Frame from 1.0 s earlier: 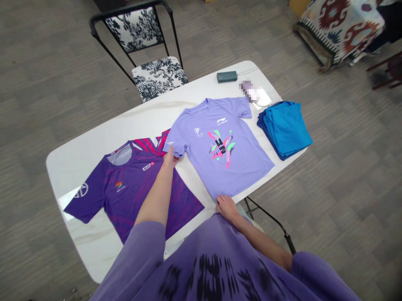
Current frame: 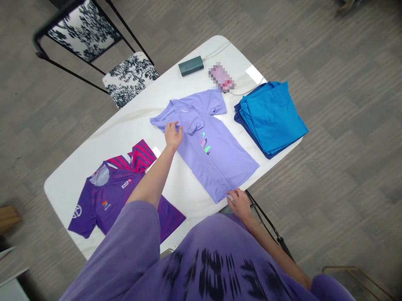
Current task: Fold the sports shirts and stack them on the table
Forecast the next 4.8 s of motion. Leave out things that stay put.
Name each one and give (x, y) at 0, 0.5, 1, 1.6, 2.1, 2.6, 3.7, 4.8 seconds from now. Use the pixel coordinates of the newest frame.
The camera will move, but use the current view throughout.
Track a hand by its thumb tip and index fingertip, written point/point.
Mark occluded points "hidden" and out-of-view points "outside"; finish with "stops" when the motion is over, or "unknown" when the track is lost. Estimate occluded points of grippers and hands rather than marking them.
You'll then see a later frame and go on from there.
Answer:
lavender sports shirt: (209, 148) (205, 144) (203, 143) (209, 142) (214, 146) (204, 149) (193, 151) (191, 153)
left hand: (182, 128)/(179, 123) (159, 123)/(156, 121) (160, 116)/(158, 113) (203, 107)/(198, 102) (222, 94)/(218, 96) (172, 112)/(174, 116) (169, 133)/(173, 129) (181, 137)/(176, 124)
right hand: (229, 198)/(227, 193) (206, 188)/(205, 184) (207, 193)/(205, 187) (257, 162)/(260, 160) (257, 166)/(257, 164) (240, 182)/(237, 180) (215, 177)/(215, 177) (198, 174)/(194, 161)

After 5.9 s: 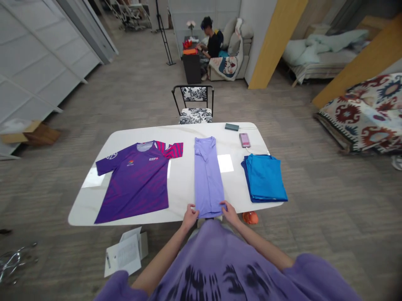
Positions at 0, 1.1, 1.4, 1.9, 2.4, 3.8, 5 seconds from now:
lavender sports shirt: (208, 176) (207, 164) (207, 164) (207, 165) (219, 185) (271, 171) (258, 170)
dark purple sports shirt with pink striped sleeve: (138, 180) (138, 180) (138, 180) (138, 180) (138, 180) (138, 180) (154, 181)
left hand: (201, 212)/(196, 209) (201, 154)/(199, 152) (204, 160)/(202, 155) (201, 153)/(199, 153) (207, 184)/(206, 181) (183, 229)/(184, 231) (164, 215)/(171, 204)
right hand: (222, 210)/(220, 208) (214, 154)/(214, 150) (213, 160)/(212, 155) (215, 154)/(216, 153) (235, 189)/(237, 187) (256, 170)/(256, 166) (179, 158)/(180, 152)

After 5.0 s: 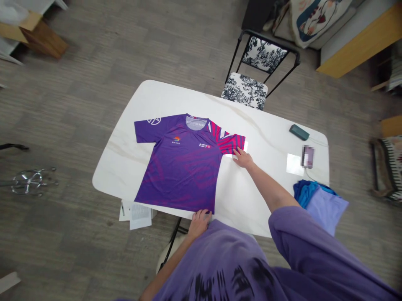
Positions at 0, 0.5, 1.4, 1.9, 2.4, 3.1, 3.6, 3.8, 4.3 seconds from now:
dark purple sports shirt with pink striped sleeve: (185, 163) (222, 174) (231, 179) (232, 180) (229, 179) (239, 180) stops
left hand: (206, 224)/(214, 213) (258, 233)/(263, 230) (191, 165)/(188, 164) (193, 145)/(187, 143) (196, 139)/(194, 139) (266, 140)/(262, 140) (228, 178)/(228, 167) (227, 180)/(229, 170) (225, 177)/(228, 167)
right hand: (234, 158)/(234, 149) (277, 173)/(276, 164) (244, 228)/(241, 229) (191, 212)/(196, 215) (199, 219)/(199, 219) (236, 234)/(235, 231) (234, 218)/(233, 218) (233, 184)/(232, 184) (230, 132)/(230, 133)

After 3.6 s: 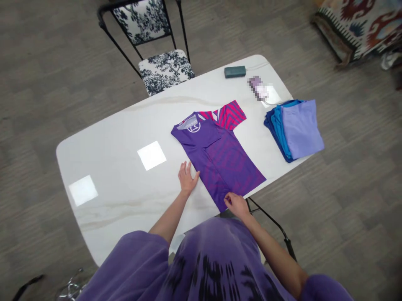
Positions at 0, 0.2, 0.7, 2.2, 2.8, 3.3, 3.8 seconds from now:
dark purple sports shirt with pink striped sleeve: (219, 159) (214, 157) (208, 153) (231, 152) (233, 151) (211, 159) (213, 158)
left hand: (198, 171)/(191, 162) (199, 172)/(194, 162) (197, 170)/(193, 160) (246, 103)/(241, 104) (218, 100)/(221, 105) (185, 135)/(182, 135) (207, 129)/(203, 121)
right hand: (226, 199)/(225, 200) (203, 174)/(203, 173) (170, 128)/(172, 127) (264, 171)/(264, 171) (259, 182)/(256, 184) (239, 196)/(237, 194) (236, 192)/(236, 192)

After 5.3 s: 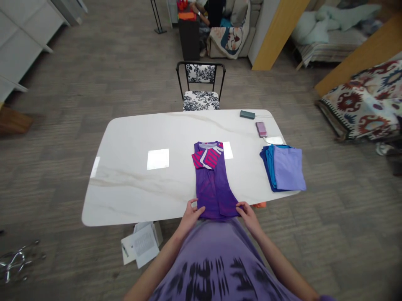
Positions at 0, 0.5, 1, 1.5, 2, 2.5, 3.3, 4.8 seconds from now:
dark purple sports shirt with pink striped sleeve: (212, 181) (211, 155) (211, 157) (217, 165) (282, 204) (296, 162) (286, 162) (286, 162)
left hand: (204, 206)/(198, 199) (199, 138)/(194, 141) (204, 143)/(200, 143) unknown
right hand: (237, 207)/(236, 206) (222, 136)/(225, 137) (220, 144)/(222, 143) (234, 163)/(236, 163) (317, 196)/(316, 193) (303, 154)/(306, 148) (270, 125)/(271, 124) (271, 120)/(268, 122)

